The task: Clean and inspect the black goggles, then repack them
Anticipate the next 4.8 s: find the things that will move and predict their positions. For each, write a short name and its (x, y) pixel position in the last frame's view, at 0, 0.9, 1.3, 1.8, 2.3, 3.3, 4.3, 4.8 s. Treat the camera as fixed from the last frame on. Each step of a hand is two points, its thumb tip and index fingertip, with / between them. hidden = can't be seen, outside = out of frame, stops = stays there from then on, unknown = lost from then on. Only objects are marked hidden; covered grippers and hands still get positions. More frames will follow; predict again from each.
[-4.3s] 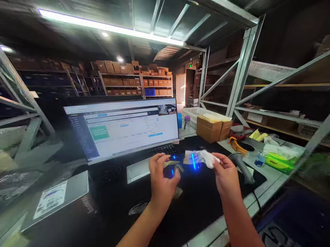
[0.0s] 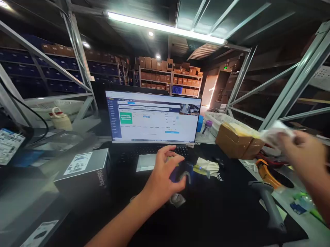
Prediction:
goggles with tinted reflective lens: (186, 172) (169, 144) (176, 139) (178, 147) (182, 152) (186, 150) (179, 153) (174, 151)
white cleaning wipe: (276, 134) (189, 158) (177, 167) (174, 174) (195, 156) (196, 153) (219, 139) (185, 149)
left hand: (181, 173)/(184, 160) (162, 159)/(158, 143) (179, 169)/(176, 153) (176, 165)/(173, 158) (173, 168)/(183, 160) (175, 166)/(179, 162) (169, 162)/(172, 162) (171, 162)/(174, 159)
right hand: (274, 133)/(272, 140) (191, 152)/(197, 151) (183, 160)/(191, 162) (184, 169)/(183, 176) (196, 150)/(202, 156) (192, 153)/(198, 154) (223, 139)/(227, 135) (186, 164)/(178, 157)

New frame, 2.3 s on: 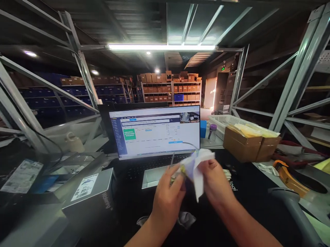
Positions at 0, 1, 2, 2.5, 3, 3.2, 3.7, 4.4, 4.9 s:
goggles with tinted reflective lens: (184, 165) (188, 162) (182, 166) (176, 164) (178, 165) (179, 166) (178, 162) (192, 161) (168, 151)
white cleaning wipe: (197, 168) (198, 165) (223, 145) (185, 162) (181, 159) (208, 149) (193, 173) (211, 165) (203, 161)
left hand: (178, 183)/(186, 174) (179, 181)/(182, 176) (172, 177)/(175, 177) (173, 177)/(176, 173) (175, 175)/(177, 171) (172, 173)/(174, 171) (173, 176)/(176, 166) (175, 180)/(180, 178) (166, 170)/(165, 165)
right hand: (197, 162)/(206, 167) (193, 166)/(200, 165) (226, 145)/(231, 139) (189, 178)/(179, 172) (185, 172)/(174, 165) (211, 147)/(209, 140) (184, 167)/(179, 157) (210, 151)/(194, 152) (193, 156)/(192, 149)

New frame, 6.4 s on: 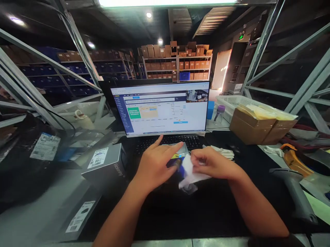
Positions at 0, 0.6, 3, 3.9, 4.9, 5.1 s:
goggles with tinted reflective lens: (179, 157) (172, 138) (166, 137) (146, 134) (155, 135) (153, 136)
white cleaning wipe: (192, 172) (212, 131) (281, 139) (265, 150) stops
translucent plastic sleeve: (206, 155) (206, 155) (206, 155) (198, 140) (188, 152) (182, 156)
left hand: (172, 159)/(183, 144) (158, 147)/(158, 136) (163, 140)/(156, 133) (146, 135)/(145, 132) (154, 137)/(153, 134) (154, 137)/(155, 135)
right hand: (194, 170)/(199, 168) (213, 128)/(216, 129) (237, 131)/(238, 128) (210, 137)/(210, 141) (210, 143)/(204, 143) (201, 151)/(194, 147)

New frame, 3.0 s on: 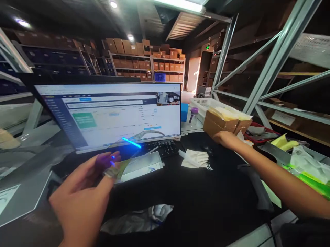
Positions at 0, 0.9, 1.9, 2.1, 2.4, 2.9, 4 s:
goggles with tinted reflective lens: (125, 156) (87, 158) (105, 158) (103, 159) (108, 156) (116, 160) (161, 146)
white cleaning wipe: (244, 139) (236, 160) stops
translucent plastic sleeve: (183, 154) (178, 151) (168, 166) (163, 172) (164, 152) (134, 150) (158, 149)
left hand: (119, 163)/(109, 153) (83, 162)/(88, 155) (101, 162)/(104, 156) (102, 161)/(107, 157) (108, 158)/(112, 158) (114, 165)/(117, 160) (148, 183)/(136, 163)
right hand: (210, 135)/(210, 131) (183, 148)/(183, 152) (182, 157)/(176, 156) (172, 170)/(164, 163) (147, 184)/(143, 178) (144, 183)/(129, 184) (179, 144)/(181, 141)

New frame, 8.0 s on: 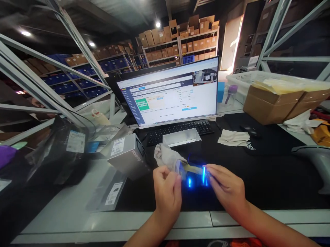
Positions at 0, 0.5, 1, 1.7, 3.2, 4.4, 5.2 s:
goggles with tinted reflective lens: (194, 174) (185, 166) (182, 166) (182, 163) hidden hidden hidden
grey pouch with blue drawstring: (168, 158) (166, 166) (166, 163) (164, 164) (170, 175) (179, 168) (176, 148)
left hand: (173, 175)/(178, 184) (170, 174)/(173, 183) (168, 171)/(168, 176) (172, 173)/(175, 178) (172, 183)/(167, 173) (187, 211)/(186, 208) (166, 160)/(167, 166)
right hand: (211, 175)/(202, 172) (196, 162)/(189, 164) (191, 160)/(187, 165) (189, 155)/(186, 161) (184, 170)/(183, 175) (205, 136)/(206, 136) (212, 121)/(211, 119)

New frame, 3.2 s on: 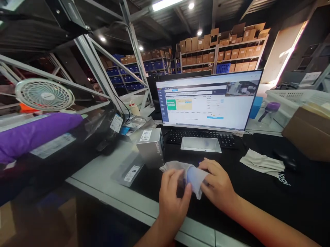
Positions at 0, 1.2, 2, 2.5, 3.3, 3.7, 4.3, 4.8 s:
grey pouch with blue drawstring: (186, 174) (194, 171) (194, 152) (204, 148) (213, 156) (216, 167) (199, 161) (201, 152)
left hand: (185, 183)/(182, 172) (193, 216)/(192, 213) (182, 160)/(182, 166) (186, 146)/(187, 153) (199, 154)/(200, 162) (197, 158)/(197, 166) (188, 154)/(189, 148) (191, 192)/(198, 193)
right hand: (199, 175)/(196, 179) (228, 149)/(229, 150) (240, 136)/(238, 134) (211, 158)/(214, 133) (220, 162)/(216, 135) (223, 185)/(209, 154) (206, 172)/(199, 145) (199, 157)/(200, 142)

